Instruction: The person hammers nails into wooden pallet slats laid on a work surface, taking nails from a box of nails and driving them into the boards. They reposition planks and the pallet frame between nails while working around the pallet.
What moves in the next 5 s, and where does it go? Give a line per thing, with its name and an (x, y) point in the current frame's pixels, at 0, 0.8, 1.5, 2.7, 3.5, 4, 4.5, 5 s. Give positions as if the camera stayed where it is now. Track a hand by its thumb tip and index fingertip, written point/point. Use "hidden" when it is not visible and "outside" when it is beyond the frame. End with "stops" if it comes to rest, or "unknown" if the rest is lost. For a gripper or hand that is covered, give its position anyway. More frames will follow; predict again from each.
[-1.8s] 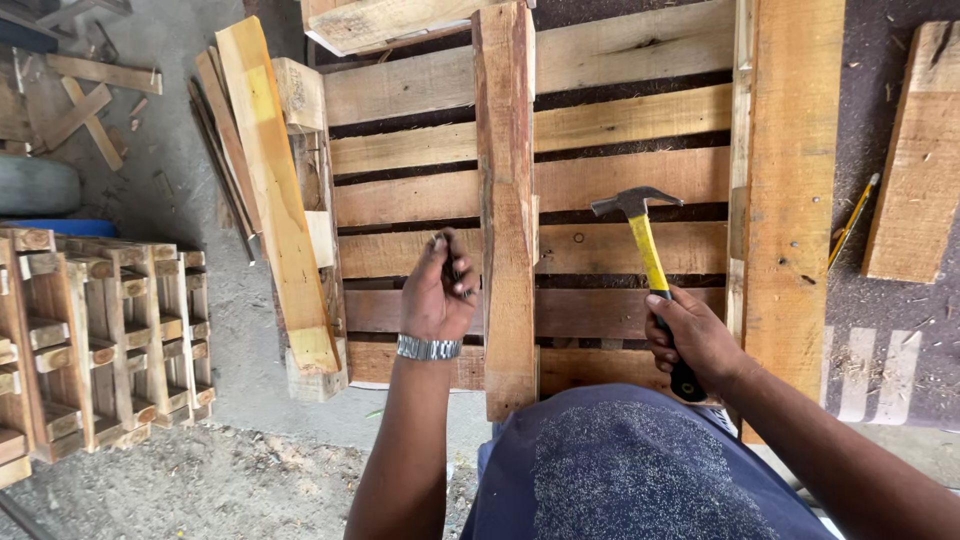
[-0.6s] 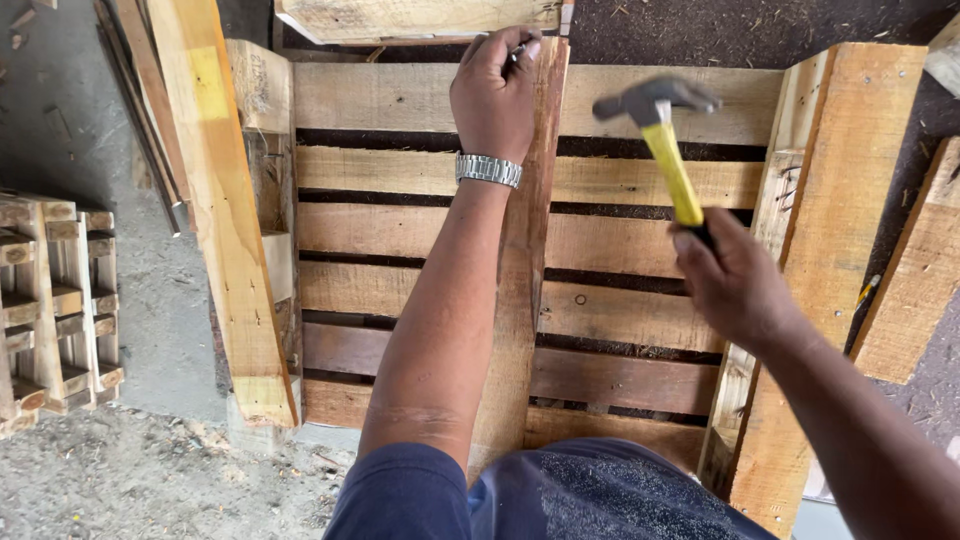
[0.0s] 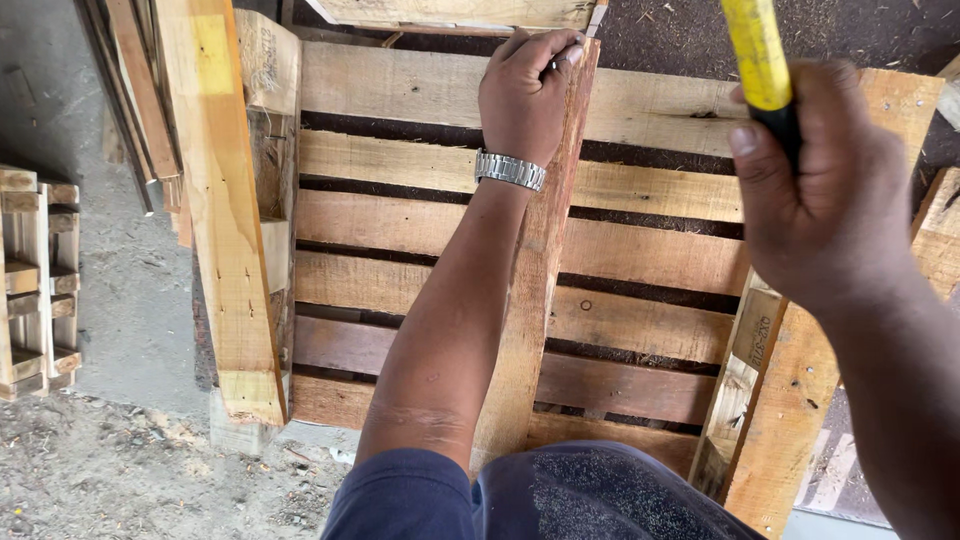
claw hammer with yellow and black handle: (765, 75) (769, 67) (876, 181) (657, 105) (689, 112) (785, 25) (898, 181) (635, 135)
handful of dark nails: (555, 64) hidden hidden (494, 142) (527, 86) (530, 93) (464, 267) (470, 283)
left hand: (569, 49)/(574, 36) (576, 89)/(532, 55) (582, 155)/(520, 163) (492, 139)/(494, 142) (557, 66)/(559, 54) (561, 77)/(538, 52) (450, 241)/(462, 242) (475, 280)/(483, 269)
right hand: (737, 123)/(747, 116) (759, 135)/(755, 141) (786, 140)/(772, 139) (681, 160)/(691, 163) (693, 173)/(700, 179) (728, 130)/(734, 135) (757, 128)/(744, 117) (671, 165)/(695, 152)

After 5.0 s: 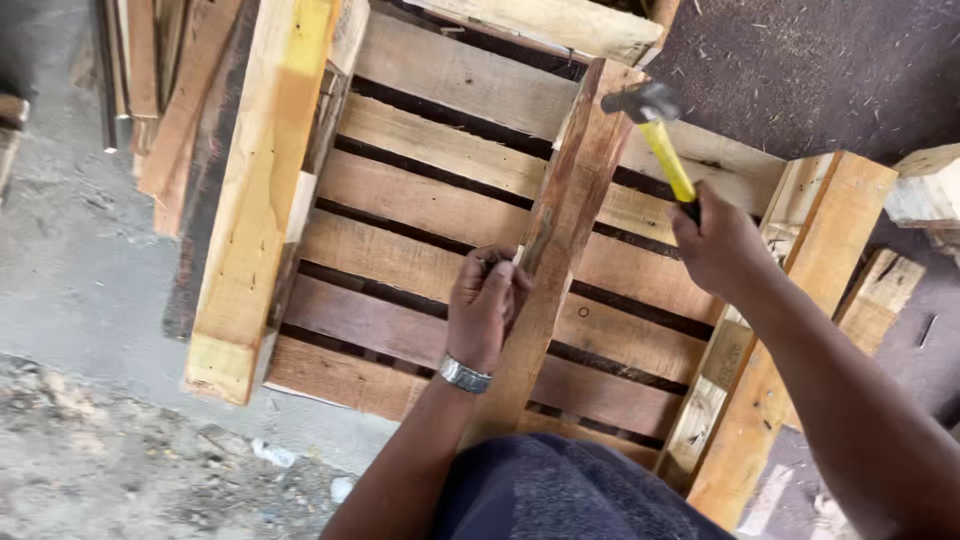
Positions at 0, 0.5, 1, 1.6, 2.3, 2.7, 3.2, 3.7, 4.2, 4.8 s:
claw hammer with yellow and black handle: (670, 165) (724, 112) (872, 157) (673, 158) (842, 359) (844, 351) (861, 482) (642, 352) (630, 328) (644, 389)
yellow-stained wooden plank: (262, 180) (277, 141) (388, 213) stops
handful of dark nails: (495, 270) (453, 265) (407, 259) (522, 276) (547, 287) (544, 286) (454, 336) (466, 329) (494, 319) (539, 313)
left hand: (501, 268)/(509, 259) (221, 166)/(215, 148) (422, 256)/(426, 253) (540, 267)/(545, 257) (562, 276)/(567, 272) (553, 275)/(554, 261) (453, 325)/(466, 319) (472, 324)/(483, 315) (511, 317)/(514, 305) (552, 305)/(558, 299)
right hand: (698, 195)/(717, 189) (723, 186)/(735, 183) (732, 170)/(732, 166) (692, 202)/(704, 207) (777, 397)/(767, 390) (745, 388)/(731, 393) (794, 450)/(789, 403) (671, 390)/(671, 370) (648, 381)/(667, 378) (670, 429)/(667, 430)

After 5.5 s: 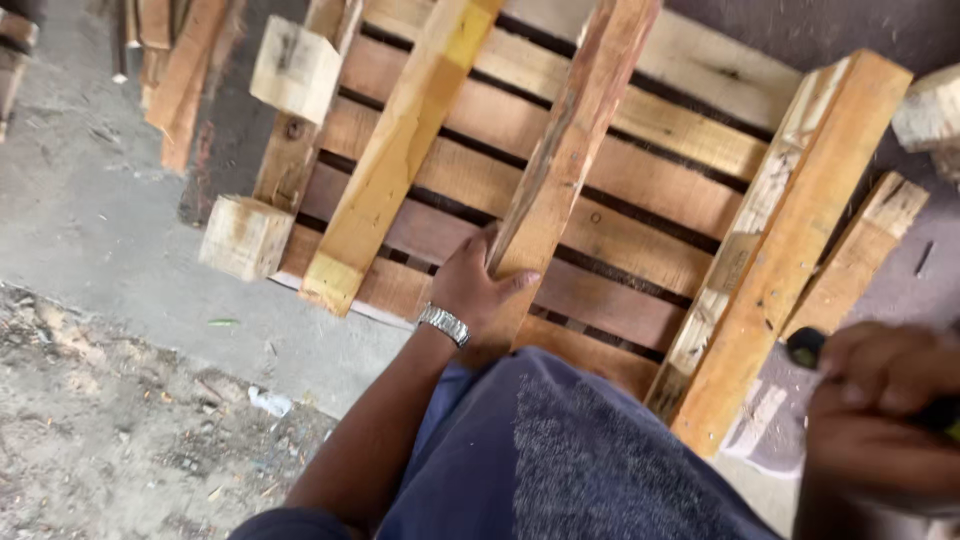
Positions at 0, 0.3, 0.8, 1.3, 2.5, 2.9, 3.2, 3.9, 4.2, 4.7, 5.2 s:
claw hammer with yellow and black handle: (885, 382) (826, 255) (886, 377) (611, 244) (564, 453) (564, 460) (542, 419) (515, 400) outside (507, 406) (518, 390)
yellow-stained wooden plank: (398, 138) (398, 138) (398, 138) (398, 138) (398, 138) (398, 138) (398, 138) (398, 138) (398, 138) (398, 138) (422, 137)
handful of dark nails: (471, 266) (441, 292) (396, 332) (390, 358) (465, 332) (471, 328) (467, 333) (358, 362) (328, 390) (300, 365) hidden
left hand: (533, 277)/(492, 229) (530, 274)/(490, 236) (387, 316)/(392, 296) (389, 343)/(402, 323) (484, 335)/(487, 331) (485, 327)/(487, 323) (483, 332)/(487, 327) (354, 354)/(370, 350) (328, 386)/(345, 358) (298, 364)/(317, 323) (378, 271)/(321, 199)
right hand: (754, 299)/(725, 298) (731, 293)/(722, 307) (718, 288)/(695, 302) (636, 278)/(641, 280) (538, 508)/(542, 507) (529, 488)/(539, 487) (525, 472)/(528, 478) (525, 446)/(533, 442) (555, 539)/(557, 506) (506, 431)/(516, 435) (514, 445)/(528, 451)

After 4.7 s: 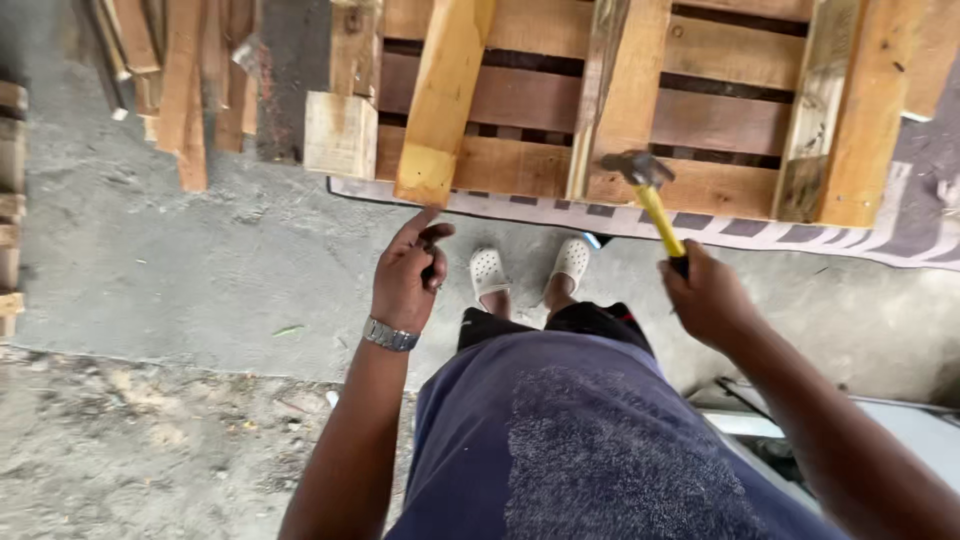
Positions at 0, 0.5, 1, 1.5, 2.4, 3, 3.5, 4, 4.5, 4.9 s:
claw hammer with yellow and black handle: (663, 225) (655, 226) (558, 163) (410, 42) (462, 219) (410, 234) (362, 248) (321, 234) (321, 230) (330, 227)
yellow-stained wooden plank: (450, 67) (453, 47) (455, 56) (382, 29) (404, 79) (448, 12) (401, 56) (396, 46) (403, 42) (369, 9)
left hand: (426, 261)/(432, 216) (473, 153)/(399, 91) (423, 128)/(414, 138) (330, 100)/(308, 61) outside outside outside outside outside outside
right hand: (673, 246)/(679, 254) (671, 277)/(684, 285) (558, 206)/(578, 215) (390, 105)/(426, 114) (397, 219)/(422, 237) unknown

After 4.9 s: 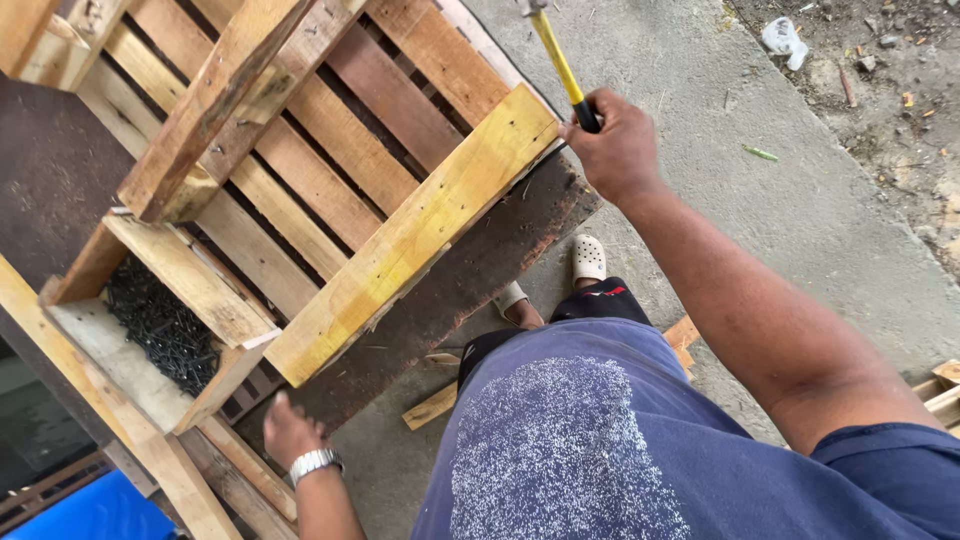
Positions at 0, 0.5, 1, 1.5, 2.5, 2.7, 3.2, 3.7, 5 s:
claw hammer with yellow and black handle: (567, 78) (697, 178) (676, 196) (669, 184) (674, 158) (660, 153) (622, 123) (658, 128) (630, 180)
yellow-stained wooden plank: (417, 233) (413, 241) (413, 241) (413, 241) (413, 241) (413, 241) (413, 241) (407, 249) (391, 246)
handful of dark nails: hidden (473, 378) (499, 328) (505, 341) (497, 122) (500, 124) (503, 127) hidden hidden
left hand: (294, 400)/(297, 398) (462, 365)/(469, 358) (493, 314)/(494, 313) (512, 342)/(513, 337) (507, 121)/(503, 112) (508, 121)/(504, 113) (511, 124)/(506, 118) (525, 145)/(485, 104) (522, 194)/(482, 129)
right hand: (578, 135)/(592, 135) (677, 203)/(682, 207) (675, 235)/(682, 240) (667, 226)/(675, 230) (665, 209)/(674, 208) (655, 198)/(667, 198) (635, 163)/(649, 150) (655, 175)/(665, 185) (637, 207)/(633, 224)

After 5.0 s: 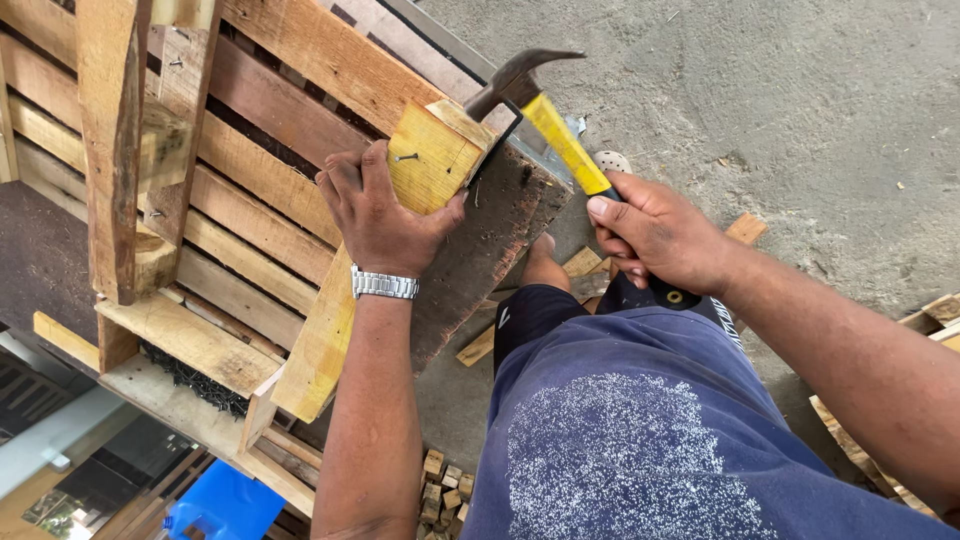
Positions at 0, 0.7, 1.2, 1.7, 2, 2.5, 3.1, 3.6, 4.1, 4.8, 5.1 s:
claw hammer with yellow and black handle: (582, 165) (574, 178) (542, 171) (532, 134) (921, 22) (529, 141) (580, 83) (568, 43) (571, 144) (361, 324) (352, 338)
yellow-stained wooden plank: (354, 267) (345, 269) (373, 276) (364, 277) (369, 278) (364, 286) (359, 286) (354, 289) (351, 284) (358, 280) (352, 291)
left hand: (460, 203)/(383, 148) (457, 203)/(384, 148) (471, 191)/(387, 139) (470, 185)/(386, 126) (476, 180)/(394, 123) (473, 179)/(390, 123) (474, 185)/(386, 122) (477, 182)/(381, 118) (383, 214)/(321, 199) (321, 388)/(328, 386) (328, 383)/(335, 379)
right hand: (594, 202)/(596, 220) (590, 213)/(594, 230) (580, 212)/(591, 182) (585, 169)/(592, 156) (675, 134)/(689, 154) (599, 175)/(621, 163) (627, 128)/(638, 125) (588, 134)/(619, 121) (596, 193)/(616, 195) (393, 346)/(404, 332) (375, 362)/(387, 346)

